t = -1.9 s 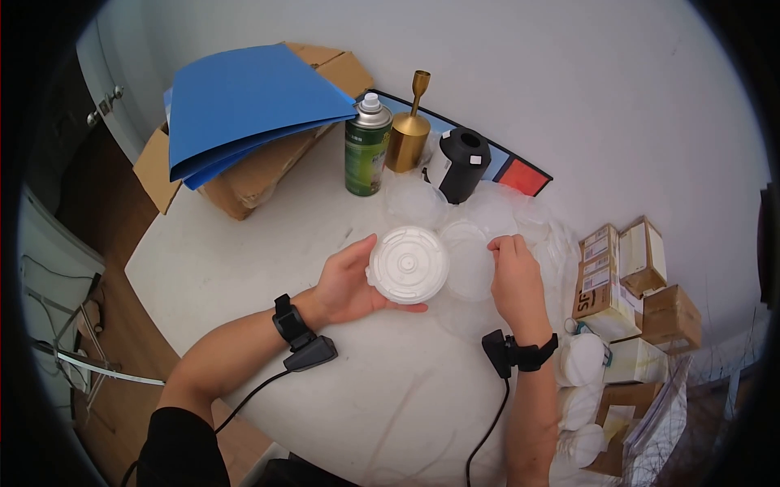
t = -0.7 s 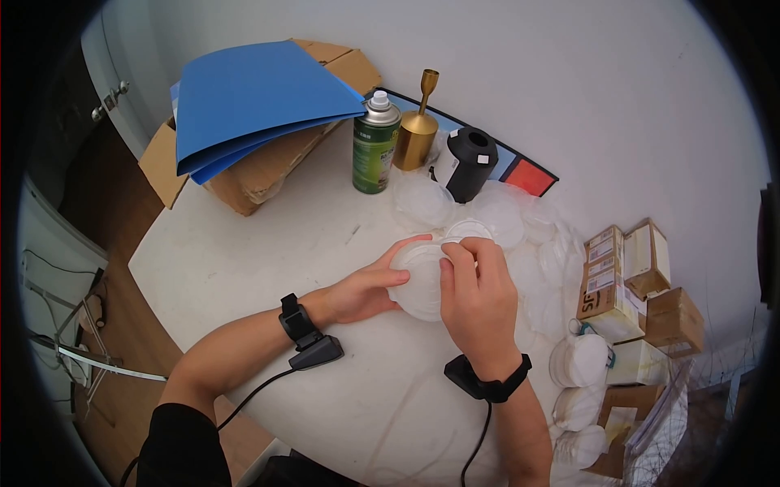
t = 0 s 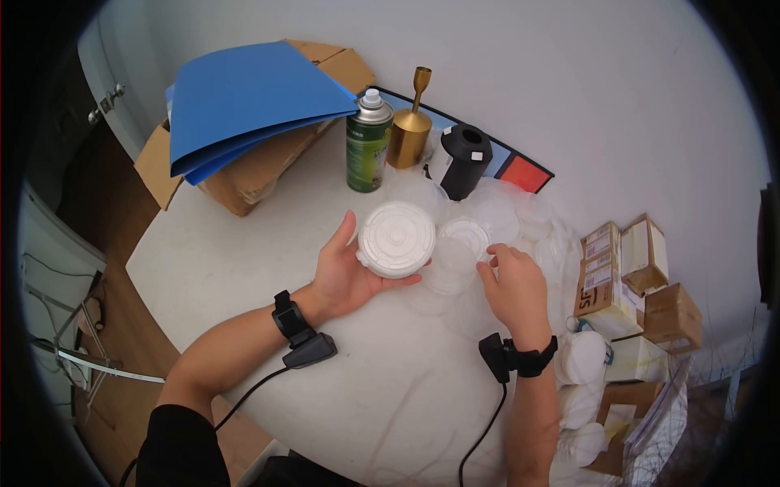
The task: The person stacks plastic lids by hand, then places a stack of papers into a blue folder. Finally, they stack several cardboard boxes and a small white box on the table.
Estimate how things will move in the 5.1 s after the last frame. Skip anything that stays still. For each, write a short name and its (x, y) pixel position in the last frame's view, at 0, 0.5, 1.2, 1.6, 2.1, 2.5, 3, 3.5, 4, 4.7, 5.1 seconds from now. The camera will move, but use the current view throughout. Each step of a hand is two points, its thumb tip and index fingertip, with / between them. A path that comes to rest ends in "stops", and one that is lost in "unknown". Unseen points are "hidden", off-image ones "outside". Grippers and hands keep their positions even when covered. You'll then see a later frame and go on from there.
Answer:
stack of translucent plastic lids: (397, 239) (388, 245) (404, 284) (409, 297) (409, 298) (402, 290) (381, 252) (392, 252) (386, 248) (401, 259) (403, 261)
clear round plastic lid: (453, 264) (461, 249) (428, 297) (416, 299) (411, 298) (403, 290) (381, 251) (392, 250) (386, 247) (401, 257) hidden
clear round plastic lid: hidden hidden hidden hidden hidden hidden hidden hidden (454, 271) (465, 247) (411, 262)
left hand: (347, 204)/(411, 221) (346, 206)/(408, 219) (385, 235)/(428, 257) (394, 243)/(434, 265) (394, 242)/(434, 270) (391, 243)/(419, 254) (356, 210)/(416, 226) (361, 213)/(416, 228) (354, 211)/(411, 224) (368, 217)/(418, 233) (372, 224)/(412, 231)
right hand: (483, 268)/(493, 252) (488, 249)/(492, 230) (457, 269)/(458, 261) (431, 272)/(438, 261) (428, 276)/(430, 260) (372, 312)/(381, 253) (479, 261)/(490, 229) (503, 296)/(509, 283) (479, 274)/(479, 259) (487, 252)/(504, 234) (440, 269)/(455, 231)

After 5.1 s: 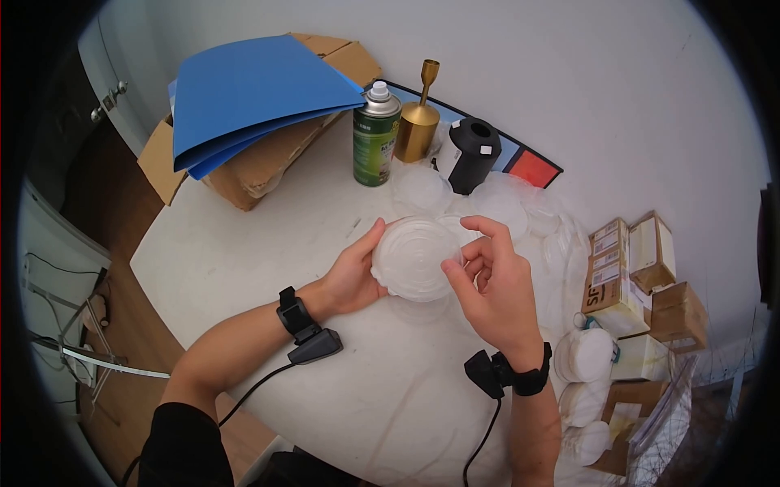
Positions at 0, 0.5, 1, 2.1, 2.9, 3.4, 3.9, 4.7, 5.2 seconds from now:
stack of translucent plastic lids: (412, 257) (413, 257) (411, 262) (394, 240) (407, 248) (423, 283) (420, 289) (420, 280) (415, 272)
clear round plastic lid: (420, 258) (418, 256) (412, 261) (394, 239) (407, 246) (424, 283) hidden hidden hidden
clear round plastic lid: hidden hidden hidden (462, 296) (477, 275) (478, 267) (428, 288) (425, 278) (416, 271)
left hand: (380, 219)/(420, 226) (378, 216)/(424, 229) (382, 223)/(425, 236) (359, 203)/(419, 217) (370, 211)/(422, 224) (398, 237)/(438, 252) (399, 240)/(439, 254) (394, 235)/(437, 252) (391, 232)/(422, 237)
right hand: (450, 265)/(465, 227) (444, 259)/(461, 233) (407, 284)/(398, 242) (489, 270)/(488, 264) (503, 281)/(515, 268) (518, 246)/(513, 237) (460, 266)/(455, 244) (463, 266)/(462, 242) (389, 302)/(399, 235)

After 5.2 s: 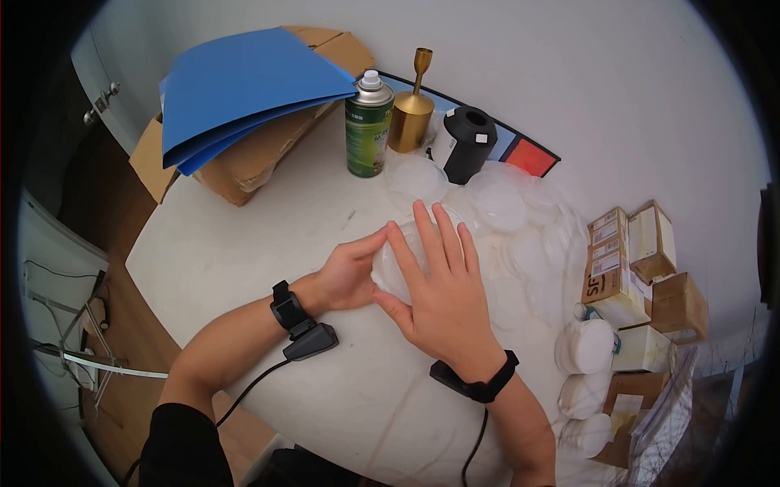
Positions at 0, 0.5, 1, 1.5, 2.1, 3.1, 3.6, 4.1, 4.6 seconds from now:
stack of translucent plastic lids: (411, 264) (407, 241) (411, 247) (398, 233) (413, 260) (412, 257) (411, 240) (411, 257) (414, 260)
clear round plastic lid: (412, 263) (407, 240) (412, 246) (400, 230) hidden hidden hidden hidden hidden
clear round plastic lid: hidden (467, 296) (468, 286) (465, 260) (468, 246) (381, 298) (395, 285) (426, 256) (420, 259)
left hand: (385, 223)/(417, 228) (368, 203)/(421, 215) (373, 206)/(425, 220) (359, 197)/(417, 209) (383, 215)/(421, 220) (383, 217)/(423, 234) (371, 205)/(414, 220) (379, 213)/(428, 229) (382, 214)/(426, 229)
right hand: (383, 295)/(392, 225) (495, 293)/(500, 256) (501, 282)/(508, 255) (499, 279)/(508, 263) (504, 237)/(509, 221) (404, 273)/(407, 217) (421, 262)/(454, 224) (460, 237)/(475, 210) (449, 241)/(459, 215)

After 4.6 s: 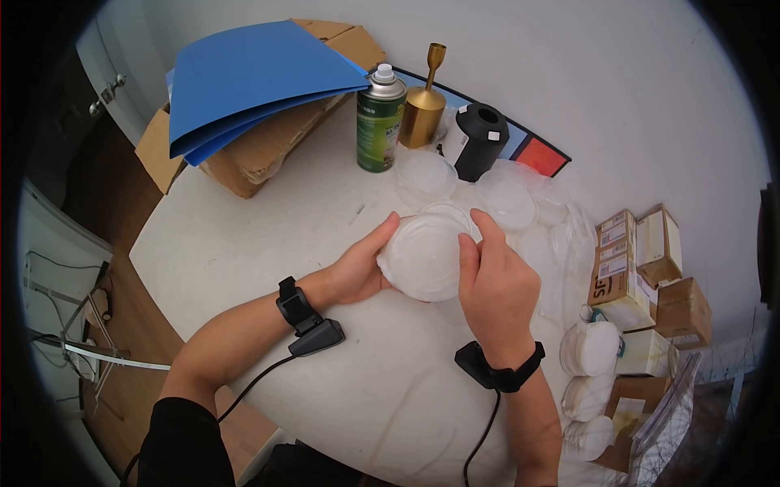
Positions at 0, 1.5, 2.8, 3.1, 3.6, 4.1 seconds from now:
stack of translucent plastic lids: (424, 257) (417, 238) stops
clear round plastic lid: (431, 256) (418, 237) stops
clear round plastic lid: hidden (443, 310) (430, 325) (463, 289) stops
left hand: (393, 209)/(437, 225) (381, 195)/(435, 213) stops
right hand: (462, 239)/(472, 213) (465, 303)/(482, 279) (436, 319)/(457, 302) (468, 298)/(487, 290) (489, 282)/(498, 270) (486, 270)/(492, 268)

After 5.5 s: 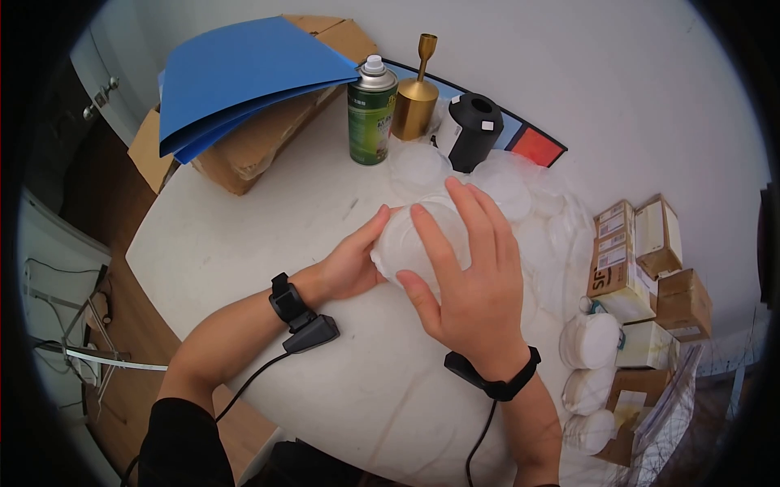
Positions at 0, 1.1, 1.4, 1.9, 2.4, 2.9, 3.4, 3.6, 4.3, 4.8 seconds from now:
stack of translucent plastic lids: (418, 247) (412, 232) (408, 225) (415, 232) (419, 232) (419, 234) (420, 237) (421, 239) (422, 249) (408, 229)
clear round plastic lid: (428, 242) (413, 231) (409, 222) (417, 229) hidden hidden hidden hidden hidden hidden
clear round plastic lid: hidden (469, 278) (476, 264) (501, 223) (425, 226) (423, 231) (423, 236) (424, 238) (423, 247) (410, 226)
left hand: (382, 206)/(423, 214) (374, 190)/(429, 207) (370, 189)/(423, 200) (376, 196)/(426, 205) (378, 197)/(423, 203) (381, 202)/(416, 199) (381, 203)/(415, 202) (384, 205)/(419, 203) (387, 213)/(419, 214) (373, 195)/(422, 203)
right hand: (408, 268)/(421, 212) (491, 260)/(498, 259) (503, 268)/(508, 270) (533, 223)/(530, 218) (452, 246)/(457, 242) (448, 248)/(458, 243) (440, 253)/(450, 238) (439, 261)/(450, 233) (391, 279)/(411, 209) (474, 241)/(477, 207)

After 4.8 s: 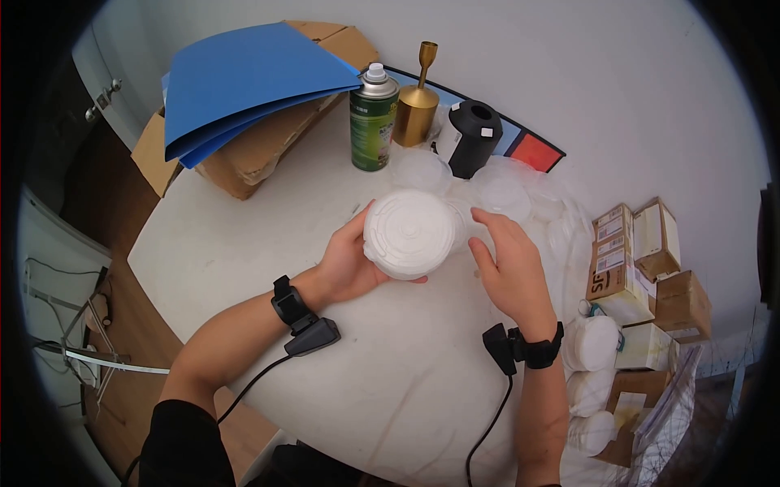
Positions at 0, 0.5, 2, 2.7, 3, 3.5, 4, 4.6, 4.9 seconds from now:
stack of translucent plastic lids: (409, 234) (407, 235) (416, 238) (417, 245) (417, 250) stops
clear round plastic lid: hidden (463, 263) (489, 226) (422, 243) (418, 254) (420, 256) (432, 255) (426, 255) (422, 255)
left hand: (375, 201)/(422, 208) (374, 200)/(422, 208) (379, 204)/(423, 210) (383, 211)/(422, 212) (384, 212)/(422, 215) (388, 214)/(426, 216) stops
right hand: (473, 246)/(477, 212) (474, 278)/(481, 276) (515, 226)/(517, 232) (421, 287)/(435, 279) (425, 290)/(434, 268) (450, 253)/(456, 233) (476, 242)/(480, 229) (455, 253)/(460, 229) (398, 283)/(404, 217)

